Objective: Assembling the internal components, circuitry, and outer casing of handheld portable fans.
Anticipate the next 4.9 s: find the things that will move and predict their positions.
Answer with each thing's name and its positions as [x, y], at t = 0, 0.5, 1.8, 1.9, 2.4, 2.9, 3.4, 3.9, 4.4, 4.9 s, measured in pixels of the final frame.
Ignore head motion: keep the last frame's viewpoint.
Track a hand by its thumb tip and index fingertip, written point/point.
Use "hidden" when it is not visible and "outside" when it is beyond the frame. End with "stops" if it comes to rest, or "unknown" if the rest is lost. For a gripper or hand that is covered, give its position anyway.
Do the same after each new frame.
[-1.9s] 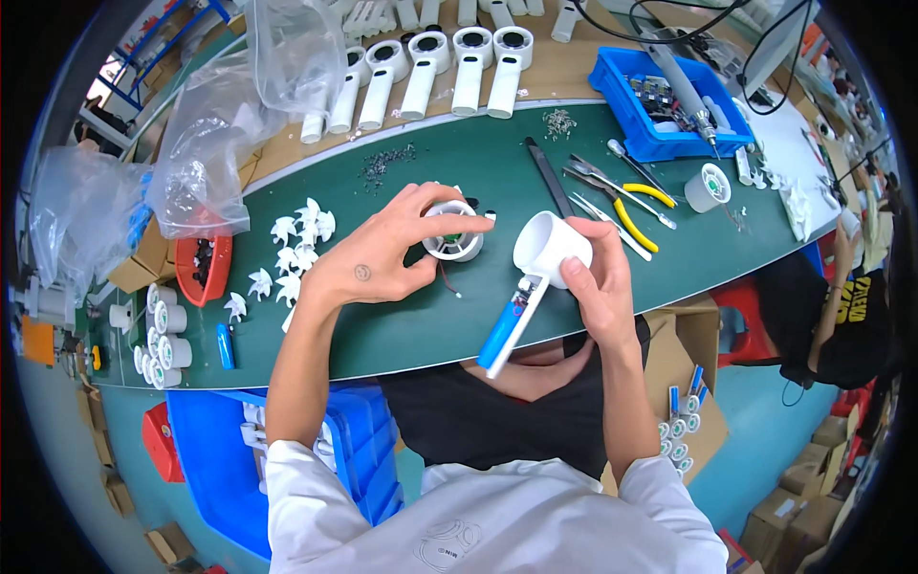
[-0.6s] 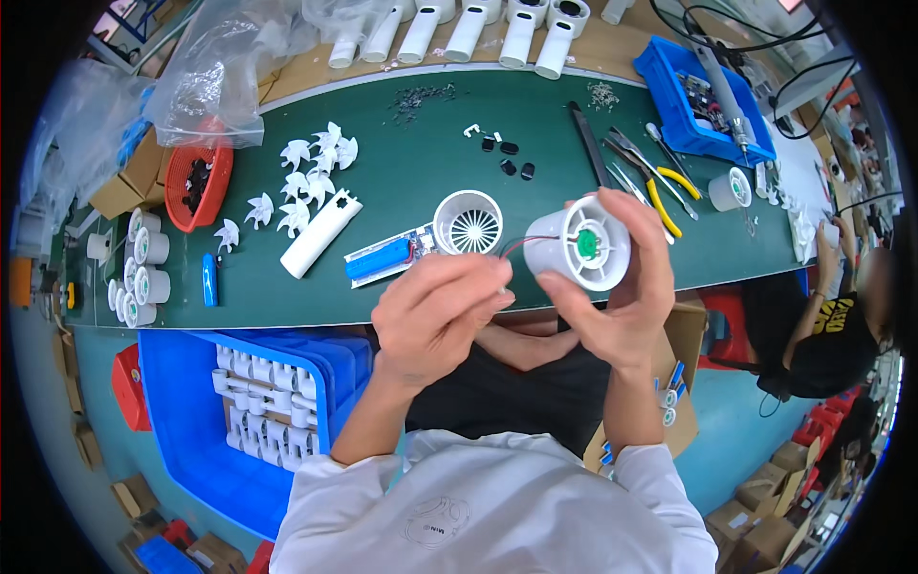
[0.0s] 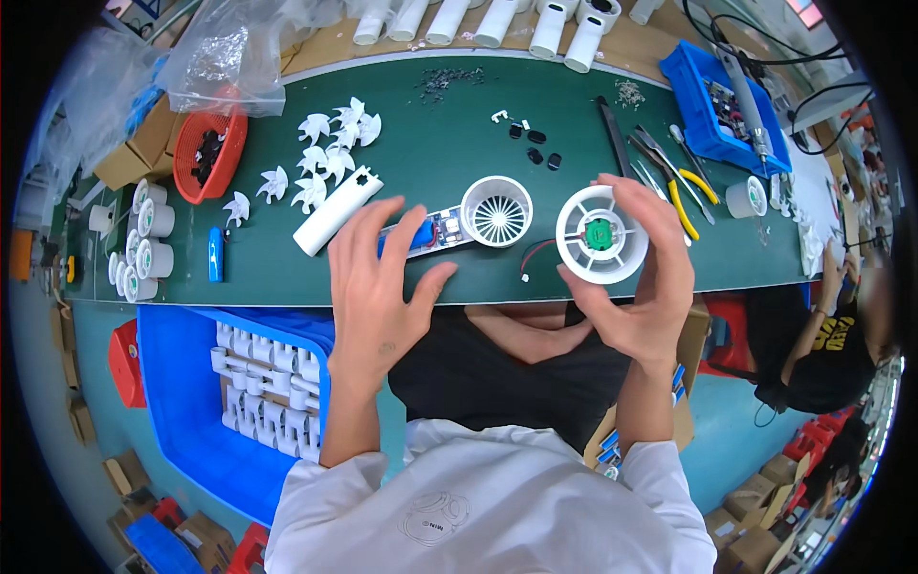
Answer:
round white motor housing with green board: [600, 235] [549, 201] [495, 207] [494, 205] [497, 198] [500, 209] stops
left hand: [438, 265]/[419, 215] [454, 257]/[440, 221] [470, 250]/[459, 236] [464, 249]/[458, 239] [456, 237]/[454, 229] [440, 238]/[435, 233] [436, 238]/[429, 232] [431, 238]/[422, 231] [417, 234]/[410, 228] [419, 210]/[413, 208]
right hand: [576, 269]/[615, 189] [543, 236]/[556, 152] [521, 233]/[483, 162] [517, 232]/[481, 159] [501, 240]/[498, 160] [513, 251]/[504, 183] [518, 237]/[508, 178] [517, 239]/[504, 180] [511, 247]/[502, 170] [512, 249]/[505, 175]

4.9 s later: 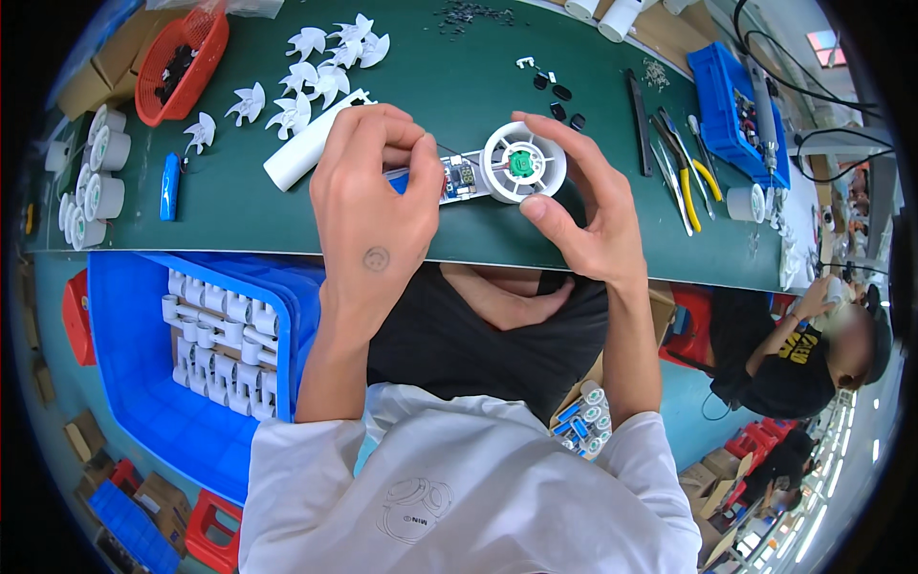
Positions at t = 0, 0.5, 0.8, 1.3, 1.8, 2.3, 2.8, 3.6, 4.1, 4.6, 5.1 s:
white fan body with blue battery: [468, 175] [469, 174] [465, 176] [464, 177] [466, 176] [464, 177] [578, 130] [572, 109] [601, 106] [600, 102] [614, 106]
round white motor housing with green board: [521, 162] [521, 163] [518, 165] [515, 165] [515, 166] [516, 165] [605, 82] [567, 54] [589, 52] [565, 88] [562, 117]
left hand: [424, 146]/[417, 143] [436, 221]/[435, 207] [445, 247]/[453, 238] [409, 147]/[403, 142] [438, 245]/[441, 234] [407, 148]/[395, 144] [580, 59]/[603, 101] [571, 67]/[570, 59] [600, 74]/[585, 35] [592, 116]/[577, 51] [598, 145]/[580, 56]
right hand: [526, 206]/[530, 123] [524, 201]/[534, 123] [523, 203]/[531, 122] [525, 203]/[528, 126] [523, 202]/[528, 127] [528, 202]/[530, 126] [681, 121]/[698, 54] [622, 122]/[610, 105] [620, 129]/[613, 105] [607, 144]/[611, 145] [622, 140]/[637, 139]

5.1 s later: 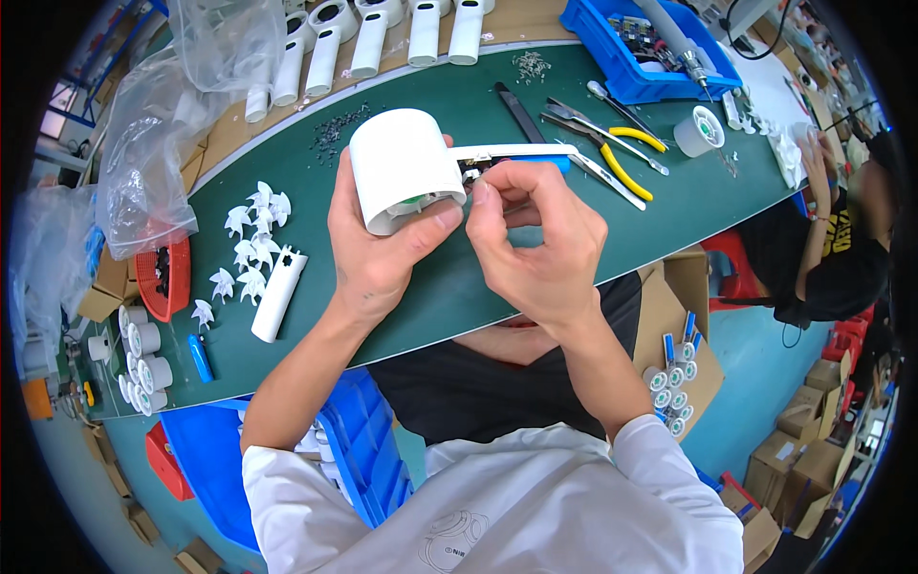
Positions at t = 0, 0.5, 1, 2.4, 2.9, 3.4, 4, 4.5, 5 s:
white fan body with blue battery: [456, 161] [463, 163] [460, 165] [454, 165] [409, 113] [381, 132] [396, 138] [389, 140] [392, 126]
round white motor housing with green board: [413, 205] [427, 217] hidden hidden [375, 65] [356, 77] [387, 91] [367, 94] [378, 78]
left hand: [451, 212]/[408, 133] [463, 215]/[412, 138] [461, 216]/[405, 136] [467, 221]/[396, 140] [379, 99]/[365, 66] [380, 118]/[347, 75] [396, 151]/[340, 72] [392, 141]/[340, 86] [393, 140]/[333, 80]
right hand: [480, 187]/[489, 179] [484, 187]/[493, 179] [485, 184]/[489, 173] [475, 181]/[473, 171] [438, 82]/[385, 150] [417, 104]/[406, 118] [415, 137]/[414, 116] [417, 138]/[405, 115] [420, 148]/[407, 107]

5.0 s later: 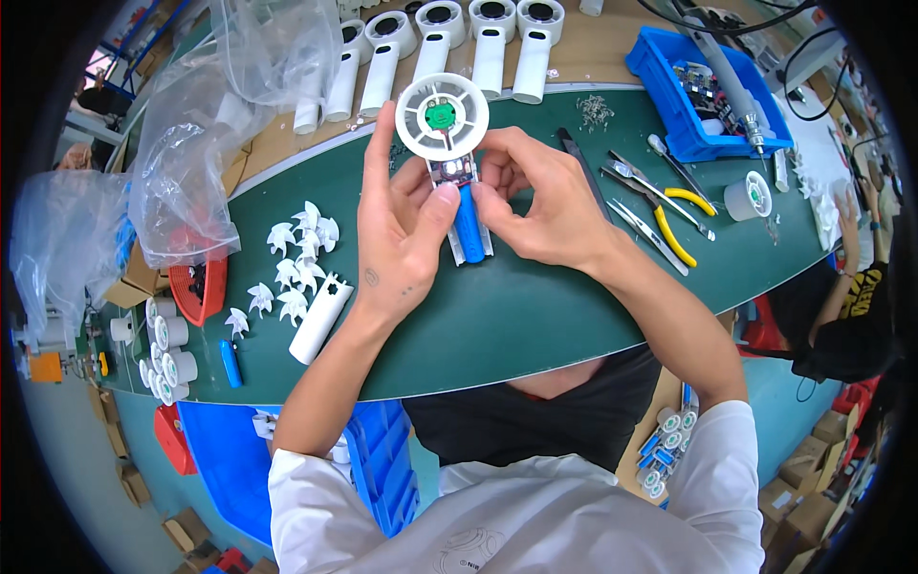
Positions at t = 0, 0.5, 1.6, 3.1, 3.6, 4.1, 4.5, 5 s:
white fan body with blue battery: [452, 169] [384, 183] [257, 515] [486, 150] [504, 132] [494, 136] [504, 126] [469, 141]
round white motor housing with green board: [440, 116] [345, 137] hidden [463, 90] [465, 104] [463, 99] [484, 74] [471, 85]
white handle cover: [320, 320] [320, 320] [320, 320] [332, 289] [468, 209] [462, 215] [430, 202] [433, 192]
left hand: [453, 188]/[391, 109] [356, 199]/[379, 143] outside [349, 295]/[321, 268] [451, 193]/[443, 134] [453, 204]/[450, 145] [420, 176]/[425, 145] [454, 199]/[423, 152]
right hand: [478, 195]/[468, 150] [498, 148]/[488, 126] [477, 155]/[465, 136] [517, 121]/[450, 150] [467, 184]/[475, 114] [454, 191]/[457, 142] [523, 110]/[475, 125] [496, 140]/[454, 133]

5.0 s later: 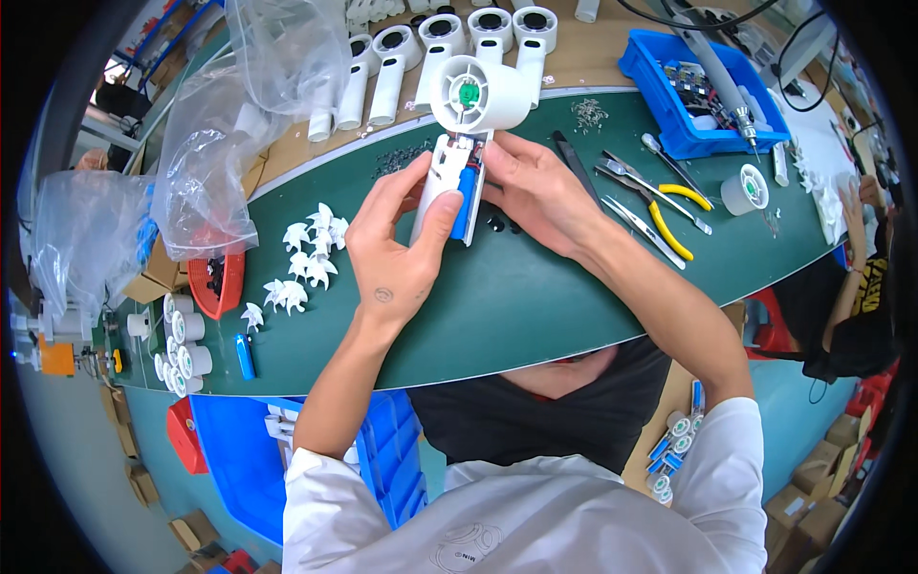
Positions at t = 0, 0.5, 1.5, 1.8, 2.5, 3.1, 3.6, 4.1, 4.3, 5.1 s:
white fan body with blue battery: [468, 145] [463, 149] [476, 159] [490, 154] [460, 163] [458, 161] [462, 159] [460, 156] [460, 157] [465, 137]
round white motor housing with green board: [468, 93] [453, 109] [479, 109] [533, 125] [452, 116] [444, 111] [452, 112] [449, 111] [447, 112] [471, 85]
white handle cover: [435, 191] [441, 200] [473, 209] [463, 204] [457, 209] [467, 208] [470, 208] [470, 206] [469, 205] [454, 190]
left hand: [454, 197]/[426, 156] [459, 202]/[434, 160] [498, 219]/[492, 187] [493, 216]/[474, 178] [473, 216]/[492, 212] [496, 228]/[496, 192] [490, 222]/[491, 190] [491, 221]/[494, 196] [491, 220]/[494, 196] [460, 202]/[472, 173]
right hand: [491, 143]/[454, 138] [479, 168]/[444, 150] [493, 166]/[439, 163] [484, 189]/[453, 160] [471, 182]/[439, 169] [480, 171]/[439, 168] [481, 172]/[444, 168] [479, 166]/[445, 172] [480, 168]/[445, 173] [681, 63]/[683, 58]

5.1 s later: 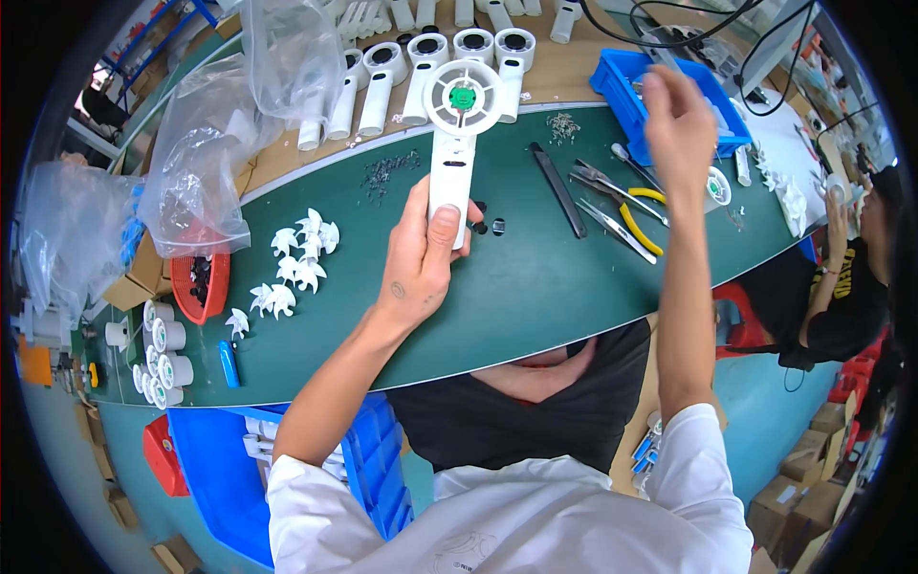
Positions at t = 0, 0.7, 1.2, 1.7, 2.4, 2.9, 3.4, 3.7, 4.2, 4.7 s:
white fan body with blue battery: [455, 145] [422, 130] [315, 189] [363, 191] [398, 222] [399, 224] [432, 224] [432, 230] stops
round white motor housing with green board: [462, 98] [477, 118] [357, 228] hidden hidden hidden hidden hidden hidden hidden
white handle cover: [450, 188] [368, 153] [280, 165] [367, 197] [431, 240] [435, 245] [438, 231] [455, 244] [455, 244] [462, 246]
gray electric screwdriver: [666, 63] [712, 82] [739, 136] [637, 73] [649, 98] [650, 122] [698, 145] [692, 186] [690, 192] [680, 195]
left hand: [451, 203]/[459, 179] [355, 158]/[349, 138] [252, 119]/[290, 117] [405, 171]/[395, 172] [490, 216]/[475, 178] [481, 210]/[470, 203] [493, 230]/[465, 199] [508, 256]/[479, 204] stops
right hand: [648, 78]/[650, 74] [693, 67]/[686, 71] [754, 119]/[739, 106] [706, 88]/[624, 40] [735, 76]/[662, 28] [767, 123]/[653, 34] [824, 196]/[726, 23] [810, 255]/[754, 124] [803, 266]/[735, 130] [803, 259]/[707, 172]

